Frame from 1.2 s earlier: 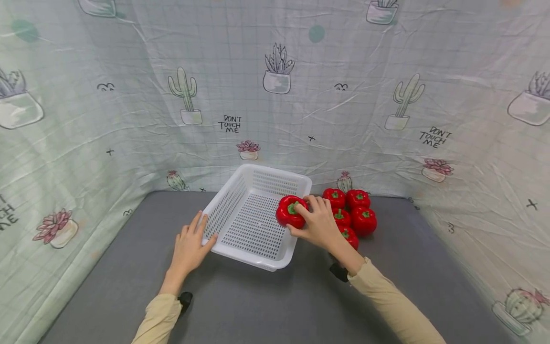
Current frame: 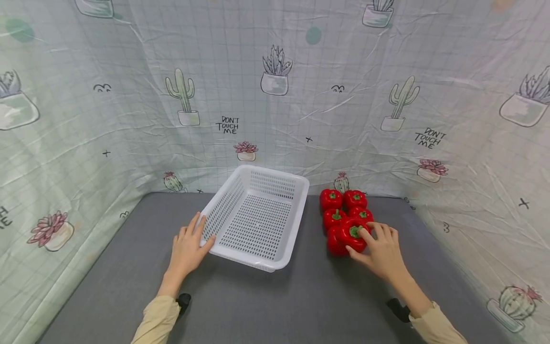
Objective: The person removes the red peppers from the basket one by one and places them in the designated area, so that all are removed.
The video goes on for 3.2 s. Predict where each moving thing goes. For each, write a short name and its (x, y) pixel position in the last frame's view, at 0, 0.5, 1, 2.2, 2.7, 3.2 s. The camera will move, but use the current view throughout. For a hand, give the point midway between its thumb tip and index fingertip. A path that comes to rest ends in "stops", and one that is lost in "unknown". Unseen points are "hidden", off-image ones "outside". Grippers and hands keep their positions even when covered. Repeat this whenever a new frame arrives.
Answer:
red bell pepper: (352, 236) (370, 234) (372, 236) (368, 244) stops
right hand: (353, 242) (369, 242) (373, 244) (370, 250) (369, 250) unknown

